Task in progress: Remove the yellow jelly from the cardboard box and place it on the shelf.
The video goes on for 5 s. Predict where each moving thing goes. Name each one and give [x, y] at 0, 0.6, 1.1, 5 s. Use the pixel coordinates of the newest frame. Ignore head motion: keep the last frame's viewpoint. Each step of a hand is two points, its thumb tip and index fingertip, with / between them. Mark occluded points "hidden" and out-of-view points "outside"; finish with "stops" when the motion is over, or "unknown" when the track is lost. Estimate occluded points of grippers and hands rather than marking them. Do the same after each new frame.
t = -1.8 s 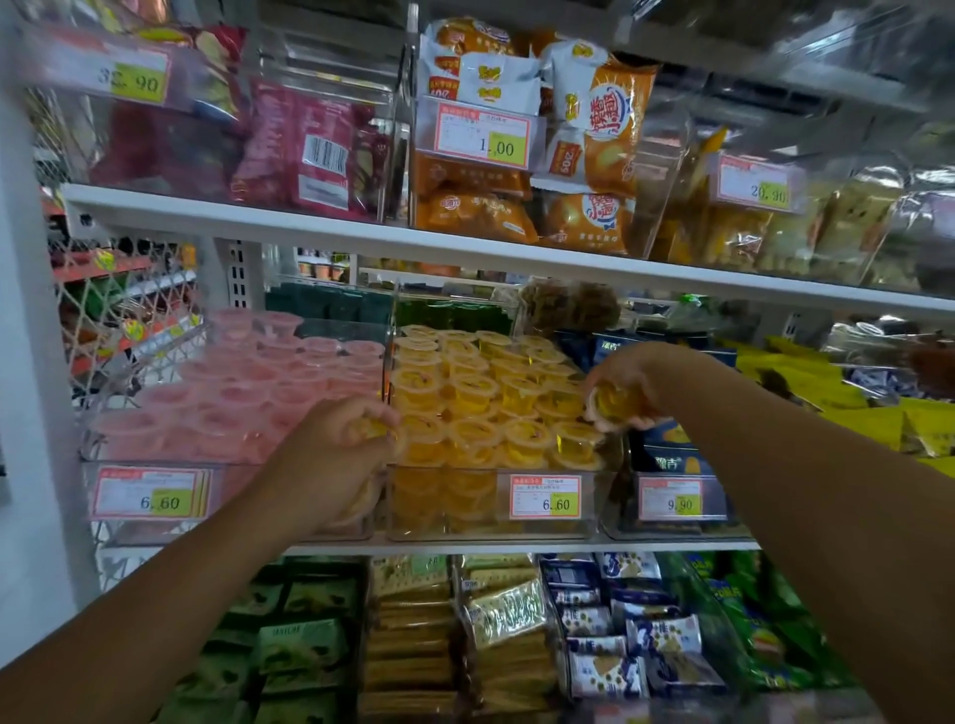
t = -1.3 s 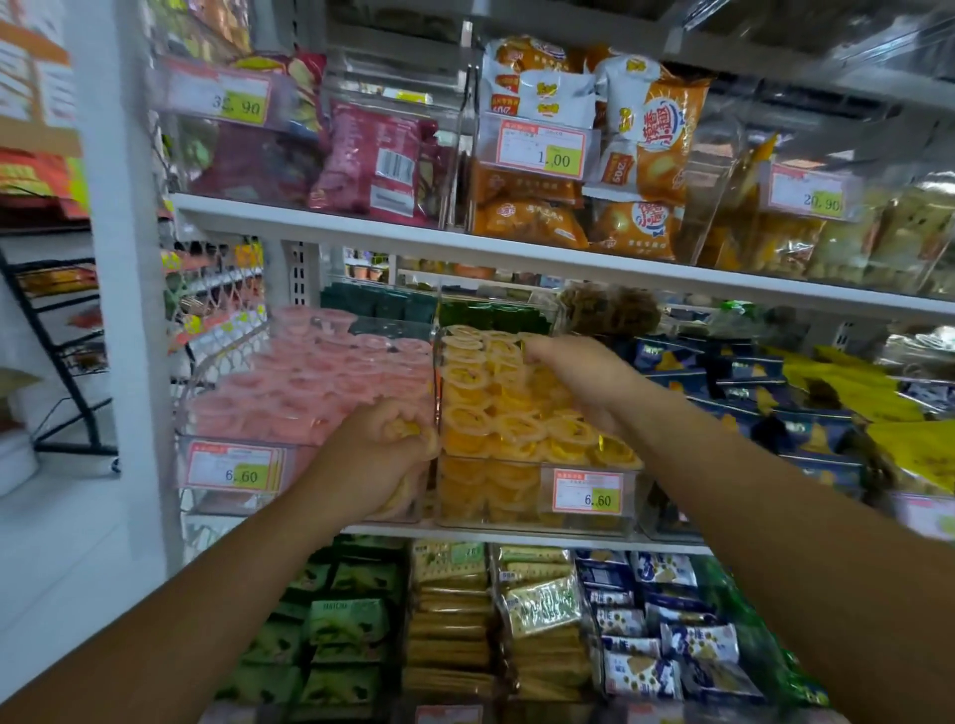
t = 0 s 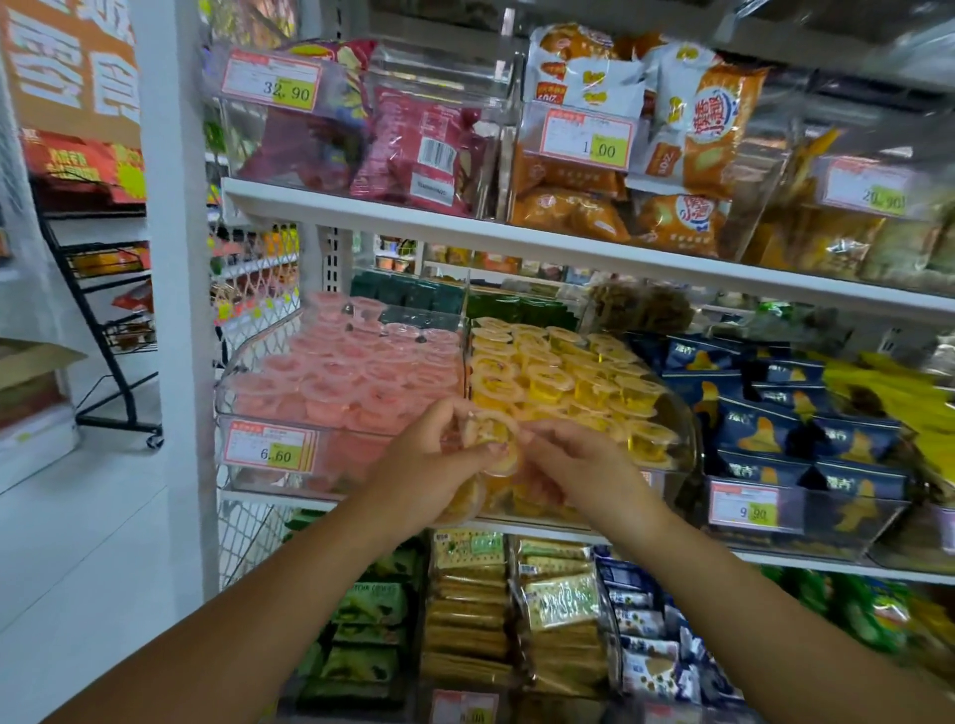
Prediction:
yellow jelly cup: [491, 442] [554, 408] hidden hidden
yellow jelly cup: [463, 500] [456, 511] [533, 488] hidden
left hand: [507, 442]/[492, 432] [479, 452]/[489, 427] [560, 483]/[562, 419] outside
right hand: [524, 435]/[509, 437] [573, 394]/[566, 404] [556, 498]/[539, 512] outside

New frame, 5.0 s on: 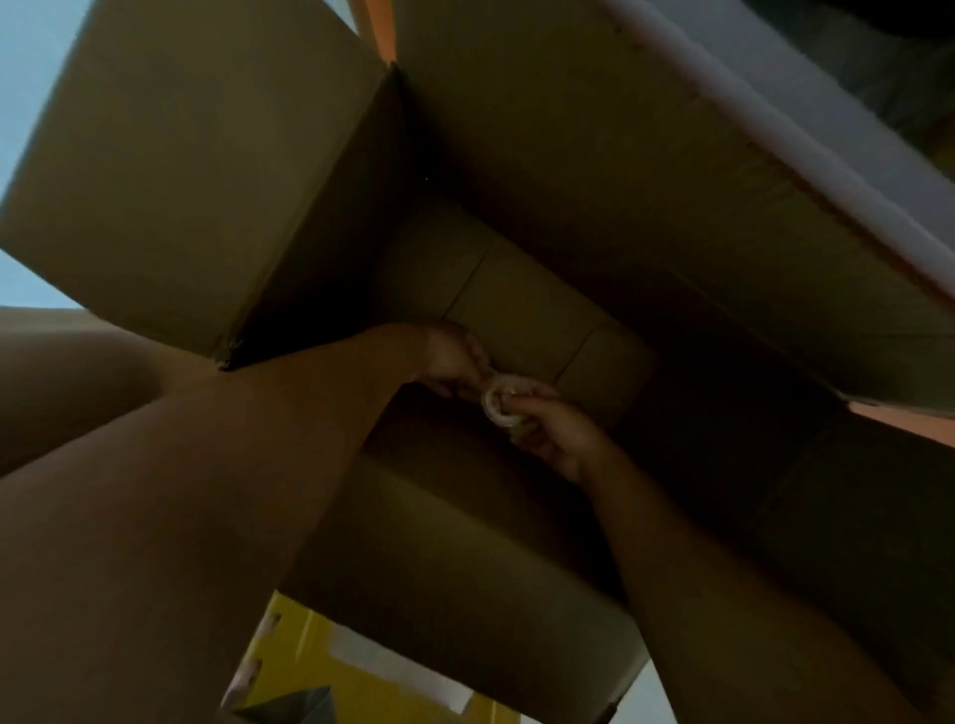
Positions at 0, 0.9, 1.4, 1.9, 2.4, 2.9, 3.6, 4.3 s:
yellow jelly cup: [506, 400] outside hidden hidden hidden hidden hidden hidden
left hand: [493, 387]/[491, 379] outside unknown
right hand: [500, 400]/[494, 386] outside unknown

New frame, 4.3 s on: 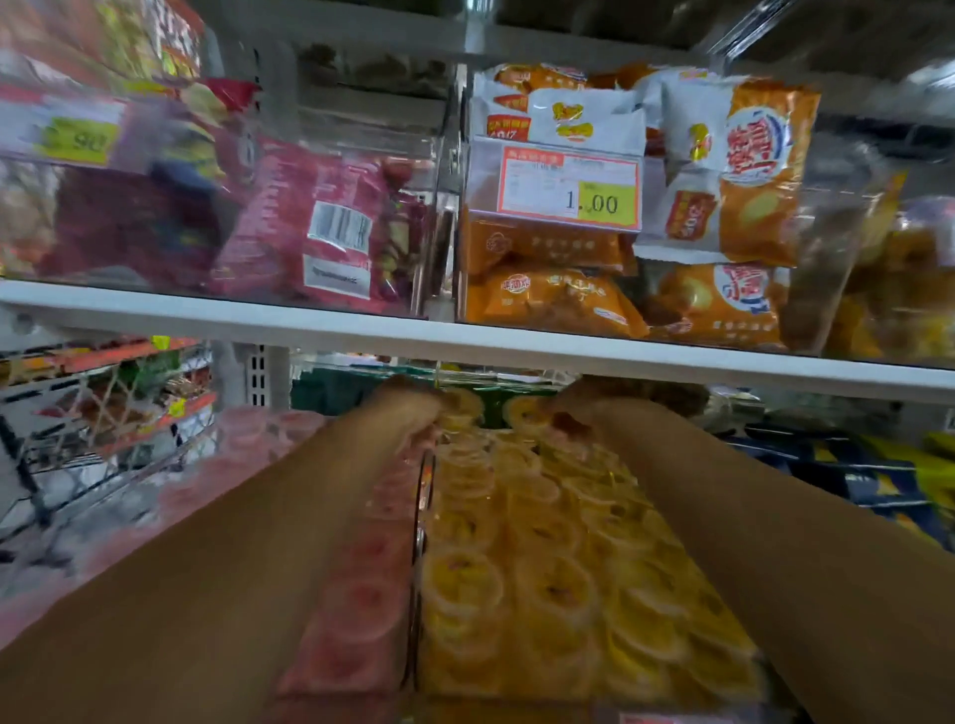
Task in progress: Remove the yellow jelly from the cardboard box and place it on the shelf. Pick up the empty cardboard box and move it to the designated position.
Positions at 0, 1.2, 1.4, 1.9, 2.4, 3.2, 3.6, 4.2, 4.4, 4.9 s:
left hand: [471, 402]/[450, 423] [454, 401]/[432, 405] [443, 404]/[422, 429] [446, 416]/[427, 414] [370, 708]/[399, 649] outside outside outside outside unknown
right hand: [539, 408]/[552, 415] [547, 463]/[549, 460] [560, 458]/[557, 461] [576, 451]/[572, 454] [541, 659]/[499, 642] outside outside outside outside outside

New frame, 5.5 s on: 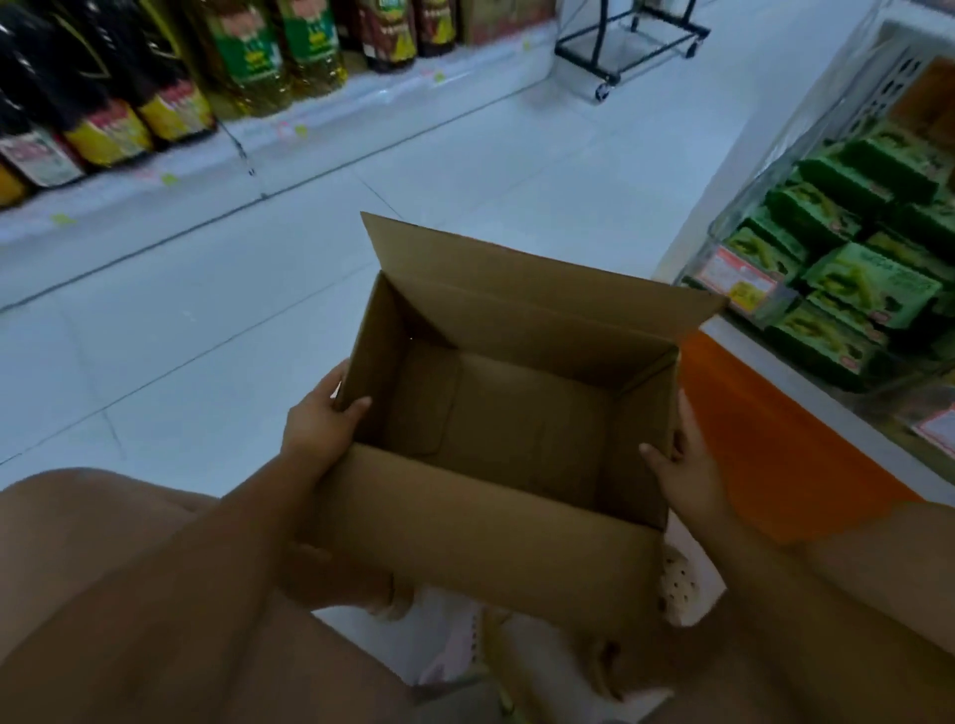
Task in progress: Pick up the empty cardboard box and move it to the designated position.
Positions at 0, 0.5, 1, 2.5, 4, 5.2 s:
open brown cardboard box: [504, 433] [408, 223] outside outside outside outside
left hand: [368, 396]/[350, 358] [358, 316]/[325, 288] [235, 181]/[197, 164] outside outside outside
right hand: [640, 441]/[678, 381] [570, 332]/[594, 288] [515, 177]/[547, 146] outside outside outside

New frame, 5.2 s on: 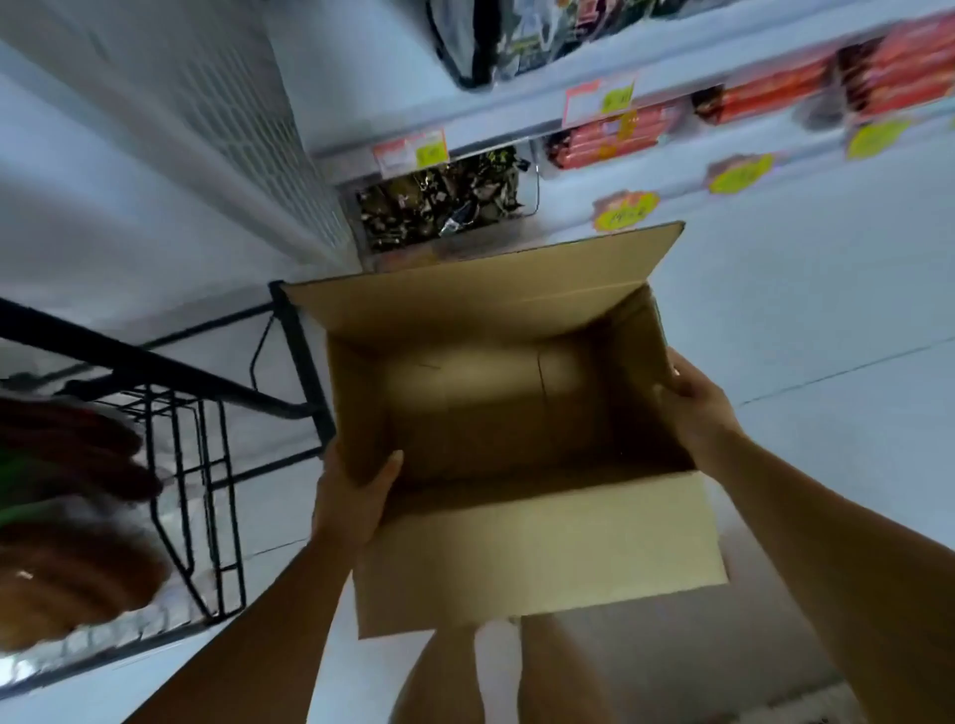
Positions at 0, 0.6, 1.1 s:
open brown cardboard box: [500, 421] [465, 389] [462, 389]
left hand: [405, 450]/[353, 423] [381, 426]/[337, 410] [393, 425]/[333, 411]
right hand: [659, 393]/[650, 352] [594, 352]/[589, 314] [567, 351]/[594, 308]

